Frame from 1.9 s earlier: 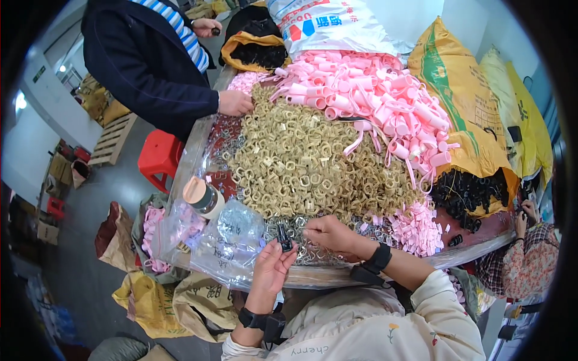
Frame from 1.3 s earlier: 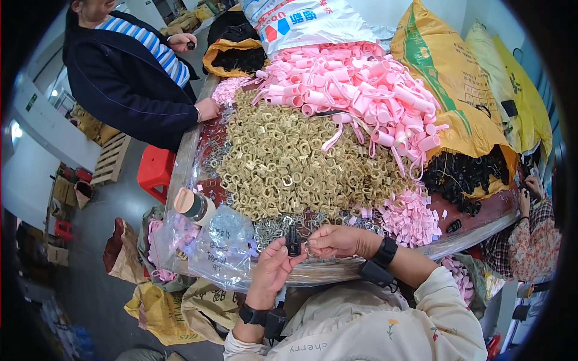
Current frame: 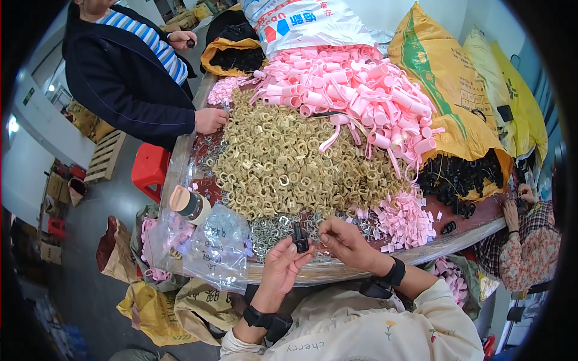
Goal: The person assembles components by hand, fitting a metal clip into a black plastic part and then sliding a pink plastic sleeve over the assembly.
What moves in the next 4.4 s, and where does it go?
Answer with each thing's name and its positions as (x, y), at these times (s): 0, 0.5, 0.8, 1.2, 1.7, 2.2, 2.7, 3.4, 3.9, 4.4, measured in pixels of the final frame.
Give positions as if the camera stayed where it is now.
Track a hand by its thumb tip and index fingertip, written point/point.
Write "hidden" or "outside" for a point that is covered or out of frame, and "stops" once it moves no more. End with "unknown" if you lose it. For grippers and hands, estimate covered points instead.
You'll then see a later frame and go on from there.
black plastic part: (300, 237) (311, 243) (312, 243) (309, 237) (328, 231) (375, 227) (392, 224) stops
tan plastic ring piece: hidden hidden hidden (380, 204) hidden hidden hidden hidden hidden (405, 232)
left hand: (292, 246)/(300, 237) (302, 254)/(310, 244) (307, 254)/(314, 246) (303, 247)/(308, 241) (321, 236)/(324, 232) (371, 233)/(374, 227) (386, 229)/(391, 226) (389, 224)/(394, 225) stops
right hand: (320, 241)/(321, 237) (324, 252)/(323, 249) (322, 257)/(324, 249) (382, 211)/(383, 206) (392, 195)/(397, 192) (393, 233)/(389, 233) (402, 230)/(397, 229) (405, 234)/(398, 221) (408, 238)/(402, 226) (408, 238)/(408, 230)

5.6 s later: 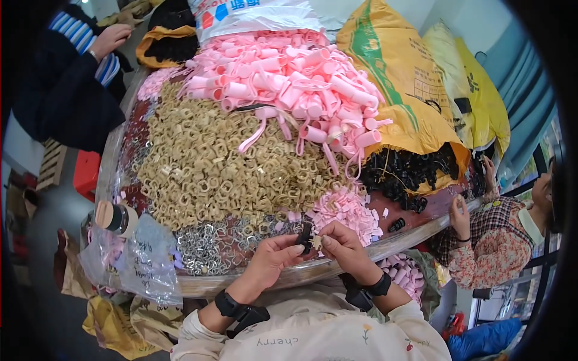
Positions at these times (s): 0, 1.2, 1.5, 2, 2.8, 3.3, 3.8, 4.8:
black plastic part: (304, 237) (286, 240) (288, 239) (302, 237) (298, 236) (287, 231) (274, 236) (279, 249)
tan plastic ring piece: (316, 242) (284, 246) (287, 246) (302, 245) (295, 241) hidden hidden hidden
small pink plastic tab: hidden hidden hidden (326, 230) (296, 239) (283, 235) (271, 241) hidden
pink plastic sleeve with strap: hidden hidden hidden hidden hidden hidden (349, 130) (297, 250)
left hand: (299, 247)/(305, 237) (280, 246)/(288, 244) (282, 246)/(289, 243) (297, 245)/(302, 238) (292, 238)/(302, 238) (280, 234)/(288, 234) (268, 240)/(271, 229) (281, 251)/(285, 243)
right hand: (325, 237)/(321, 239) (344, 219)/(345, 215) (370, 202)/(367, 195) (332, 232)/(327, 223) (300, 241)/(300, 233) (339, 140)/(338, 128) (343, 138)/(346, 123) (288, 233)/(285, 234)

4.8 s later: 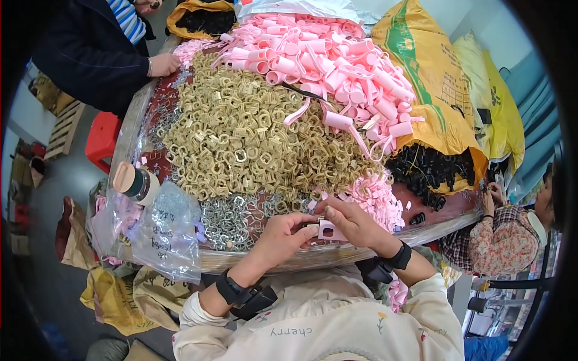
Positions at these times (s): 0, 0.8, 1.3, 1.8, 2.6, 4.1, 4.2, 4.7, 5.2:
black plastic part: (313, 227) (347, 244) hidden hidden hidden hidden hidden hidden hidden
black plastic part: (417, 218) (417, 218) (417, 218) (386, 208) (274, 215) (273, 218) (278, 221) (293, 221) (287, 232)
pink plastic sleeve with strap: (331, 230) (355, 249) (423, 260) hidden hidden hidden hidden hidden hidden
left hand: (316, 230)/(318, 223) (338, 237)/(332, 216) (335, 232)/(331, 215) (343, 237)/(343, 219) (281, 218)/(282, 211) (287, 217)/(289, 216) (279, 214)/(285, 211) (280, 220)/(292, 216) (281, 231)/(290, 225)
right hand: (328, 211)/(320, 213) (352, 272)/(335, 231) (421, 259)/(428, 247) (383, 221)/(382, 206) (302, 220)/(307, 218) (297, 220)/(298, 217) (294, 222)/(296, 217) (308, 228)/(307, 223) (295, 239)/(293, 234)

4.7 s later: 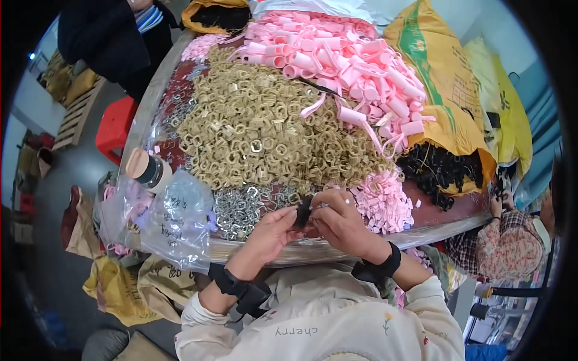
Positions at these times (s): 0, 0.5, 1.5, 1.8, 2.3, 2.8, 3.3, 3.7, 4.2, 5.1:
black plastic part: (303, 212) (296, 224) (250, 207) (254, 205) (275, 202) (281, 202) (291, 205) (296, 206) (292, 198) (309, 216)
small metal clip: hidden hidden hidden (275, 197) (285, 199) (296, 201) (302, 209) (302, 209) (308, 204) (307, 217)
left hand: (291, 211)/(302, 208) (290, 223)/(300, 218) (245, 216)/(253, 210) (249, 214)/(257, 208) (268, 212)/(276, 202) (271, 212)/(279, 202) (277, 213)/(286, 205) (281, 215)/(288, 203) (281, 206)/(287, 199) (294, 223)/(302, 218)
right hand: (318, 220)/(318, 214) (304, 231)/(303, 226) (276, 201)/(277, 198) (278, 199)/(277, 198) (289, 203)/(289, 198) (301, 205)/(302, 203) (306, 210)/(310, 208) (305, 211)/(310, 211) (311, 206)/(314, 205) (314, 229)/(318, 224)

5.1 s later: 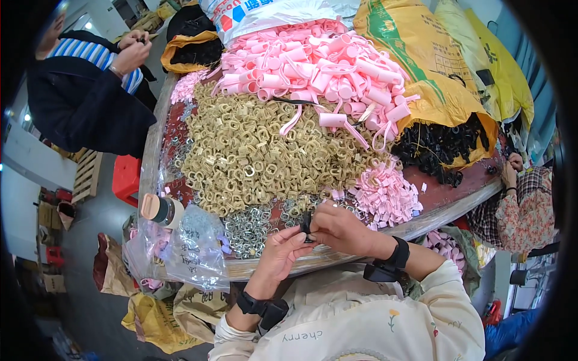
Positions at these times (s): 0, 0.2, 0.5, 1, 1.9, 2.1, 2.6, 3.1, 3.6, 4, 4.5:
black plastic part: (307, 225) (293, 221) (280, 215) (286, 211) (304, 216) (292, 218) (310, 217) (311, 223) (288, 221) (274, 224) (283, 220)
tan plastic ring piece: hidden hidden (290, 183) (300, 199) (309, 206) (302, 210) (326, 213) (314, 228) (287, 226) (273, 229) (283, 225)
left hand: (299, 233)/(306, 227) (289, 231)/(294, 224) (275, 224)/(280, 220) (282, 221)/(286, 215) (297, 226)/(302, 215) (287, 227)/(295, 218) (302, 224)/(312, 217) (308, 229)/(316, 223) (281, 226)/(288, 223) (267, 227)/(275, 227) (276, 225)/(282, 221)
right hand: (316, 236)/(318, 231) (307, 222)/(311, 216) (296, 197)/(299, 190) (302, 199)/(308, 199) (311, 207)/(306, 202) (309, 218)/(304, 210) (334, 213)/(328, 204) (319, 223)/(317, 217) (346, 229)/(348, 225) (334, 216)/(330, 209) (326, 207)/(327, 201)

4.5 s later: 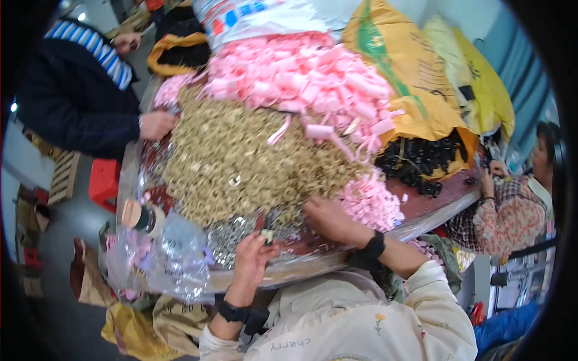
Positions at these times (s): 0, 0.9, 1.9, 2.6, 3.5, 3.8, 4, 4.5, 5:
black plastic part: (266, 231) (306, 230) (287, 217) (275, 211) (291, 238) (290, 243) (290, 240) (278, 215) (298, 217)
tan plastic ring piece: (266, 236) (307, 235) hidden hidden hidden hidden hidden hidden hidden
small pink plastic tab: (309, 219) (311, 228) (287, 222) (273, 216) (289, 243) (288, 248) (290, 245) (275, 220) (295, 219)
pink plastic sleeve with strap: (319, 132) (319, 132) (319, 132) (319, 132) (319, 132) (319, 132) (319, 132) (312, 131) (314, 207)
handful of black plastic parts: hidden hidden (450, 143) hidden (415, 172) (427, 166) (425, 176) (416, 177) (416, 177)
left hand: (260, 236)/(266, 232) (299, 237)/(306, 229) (285, 221)/(289, 220) (274, 214)/(270, 210) (284, 242)/(290, 240) (283, 246)/(290, 242) (285, 242)/(290, 238) (272, 219)/(277, 212) (293, 219)/(294, 207)
right hand: (309, 218)/(310, 212) (311, 238)/(312, 223) (425, 140)/(428, 132) (410, 127)/(406, 119) (394, 159)/(401, 146) (410, 162)/(416, 150) (412, 180)/(417, 168) (323, 137)/(321, 128) (322, 206)/(316, 188)

